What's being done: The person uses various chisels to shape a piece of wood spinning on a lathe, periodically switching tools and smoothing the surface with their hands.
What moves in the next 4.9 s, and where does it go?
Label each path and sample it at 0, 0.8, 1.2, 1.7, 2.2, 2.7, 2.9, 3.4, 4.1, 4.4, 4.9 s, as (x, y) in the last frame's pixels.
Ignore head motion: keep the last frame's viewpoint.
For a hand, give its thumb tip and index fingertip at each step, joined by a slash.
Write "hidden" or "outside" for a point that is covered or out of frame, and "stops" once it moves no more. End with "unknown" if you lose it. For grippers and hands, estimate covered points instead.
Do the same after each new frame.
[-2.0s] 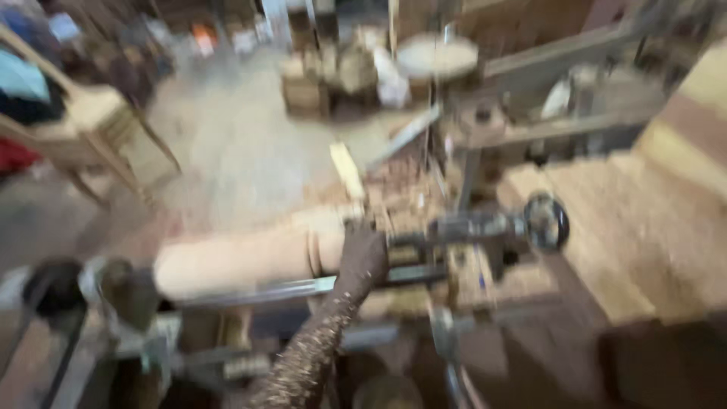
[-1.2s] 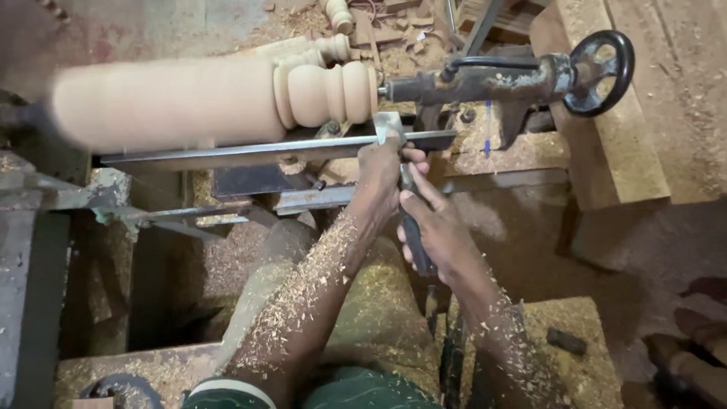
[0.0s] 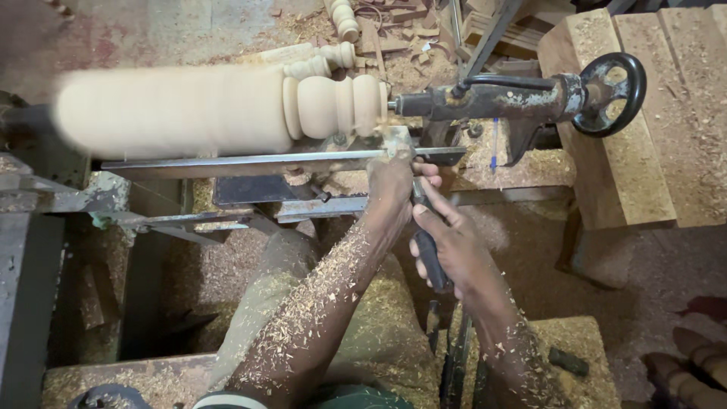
wide-blade chisel with black handle: (418, 204) (433, 171) (442, 156) (447, 148) (447, 153) (420, 175) (410, 184) (384, 194) outside outside outside
long flat steel chisel: hidden hidden hidden hidden hidden hidden hidden hidden outside outside (513, 388)
left hand: (406, 148)/(417, 157) (397, 152)/(405, 166) (402, 144)/(411, 162) (403, 139)/(413, 159) (401, 141)/(414, 157) (381, 153)/(388, 168) (375, 155)/(380, 172) (359, 154)/(360, 172) (396, 309)/(397, 305) (389, 273)/(397, 267) (444, 366)/(448, 349)
right hand: (417, 209)/(419, 180) (458, 197)/(455, 161) (473, 174)/(456, 141) (475, 161)/(458, 135) (476, 172)/(462, 148) (440, 204)/(437, 178) (417, 214)/(420, 178) (378, 237)/(398, 202) outside outside (535, 336)/(549, 348)

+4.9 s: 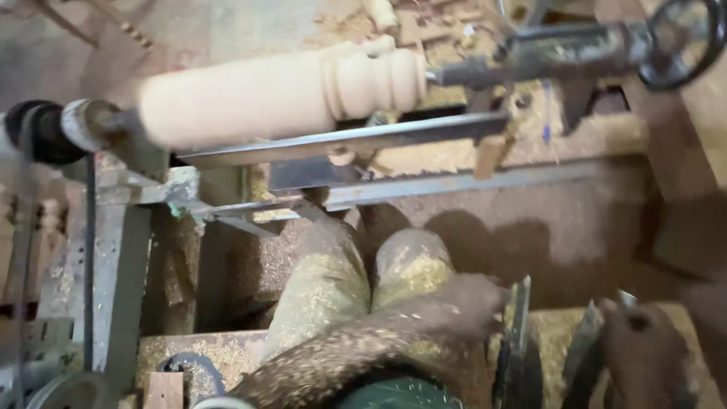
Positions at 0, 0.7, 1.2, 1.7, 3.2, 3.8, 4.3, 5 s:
long flat steel chisel: (582, 358) (397, 219) (405, 177) (421, 183) (347, 251) (361, 245) (423, 185) (416, 230)
left hand: (503, 330)/(505, 315) (360, 160)/(378, 173) (350, 132)/(368, 152) (349, 133)/(367, 155) (341, 138)/(343, 156) (344, 134)/(346, 154) (359, 124)/(375, 142) (350, 133)/(368, 139)
right hand: (601, 305)/(619, 318) (423, 277)/(437, 239) (444, 216)/(440, 183) (455, 204)/(444, 174) (333, 277)/(357, 229) (350, 278)/(379, 229) (446, 219)/(444, 179) (418, 281)/(419, 224)

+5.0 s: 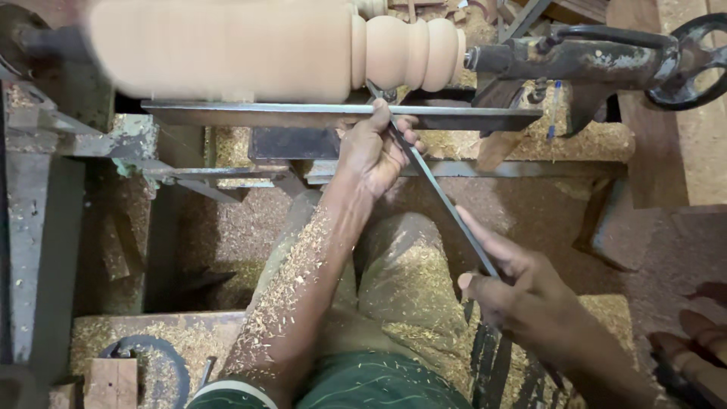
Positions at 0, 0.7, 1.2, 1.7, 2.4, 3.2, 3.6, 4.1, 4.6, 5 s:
long flat steel chisel: (466, 233) (478, 228) (507, 240) (509, 230) (523, 275) (476, 235) (479, 236) (460, 245) (395, 239) (388, 237)
left hand: (378, 98)/(398, 109) (409, 101)/(438, 117) (431, 97)/(448, 106) (457, 96)/(489, 109) (521, 185)/(516, 192) (459, 85)/(481, 105) (458, 79)/(479, 108) (435, 83)/(460, 112) (401, 67)/(411, 84) (411, 68)/(423, 103)
right hand: (464, 290)/(459, 222) (489, 304)/(492, 241) (506, 293)/(504, 229) (529, 283)/(528, 245) (520, 297)/(519, 250) (491, 277)/(497, 227) (495, 272)/(501, 220) (465, 292)/(478, 237) (381, 284)/(412, 228) (364, 275)/(396, 227)

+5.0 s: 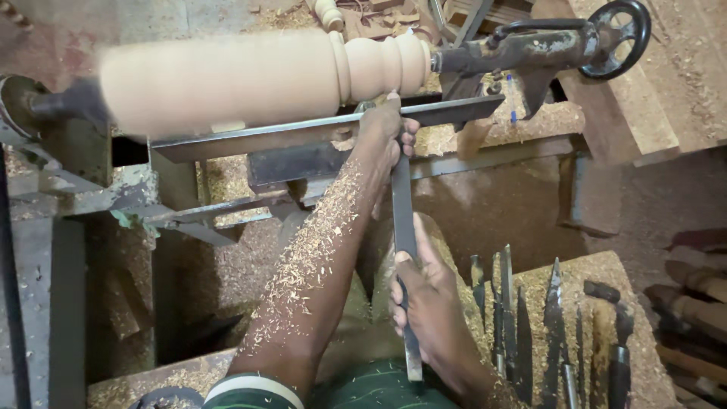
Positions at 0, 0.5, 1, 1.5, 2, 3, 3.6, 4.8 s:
long flat steel chisel: (404, 233) (405, 238) (406, 238) (412, 234) (443, 224) (417, 234) (443, 222) (455, 222)
right hand: (399, 258)/(414, 216) (394, 257)/(412, 218) (394, 255)/(412, 214) (399, 250)/(414, 211) (439, 241)/(443, 202) (405, 254)/(421, 214) (444, 243)/(444, 204) (453, 243)/(452, 205)

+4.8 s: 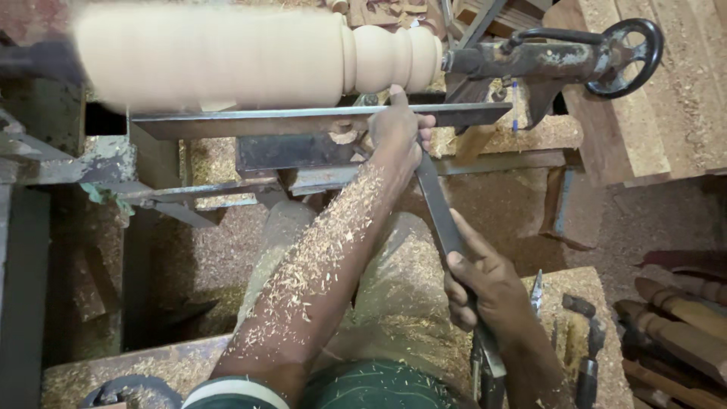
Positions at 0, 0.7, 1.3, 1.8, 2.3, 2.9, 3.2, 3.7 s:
long flat steel chisel: (449, 233) (442, 236) (514, 196) (572, 250) (548, 349) (528, 324) (528, 324) hidden
left hand: (395, 85)/(415, 113) (394, 85)/(423, 116) (387, 88)/(410, 106) (427, 83)/(447, 46) (428, 82)/(431, 54) (459, 157)/(458, 154) (447, 266)/(444, 262) (462, 229)/(460, 222)
right hand: (449, 257)/(450, 216) (447, 260)/(450, 220) (535, 207)/(502, 181) (577, 301)/(571, 274) (551, 368)/(550, 360) (537, 285)/(533, 281) (540, 172)/(539, 166) (516, 104)/(516, 99)

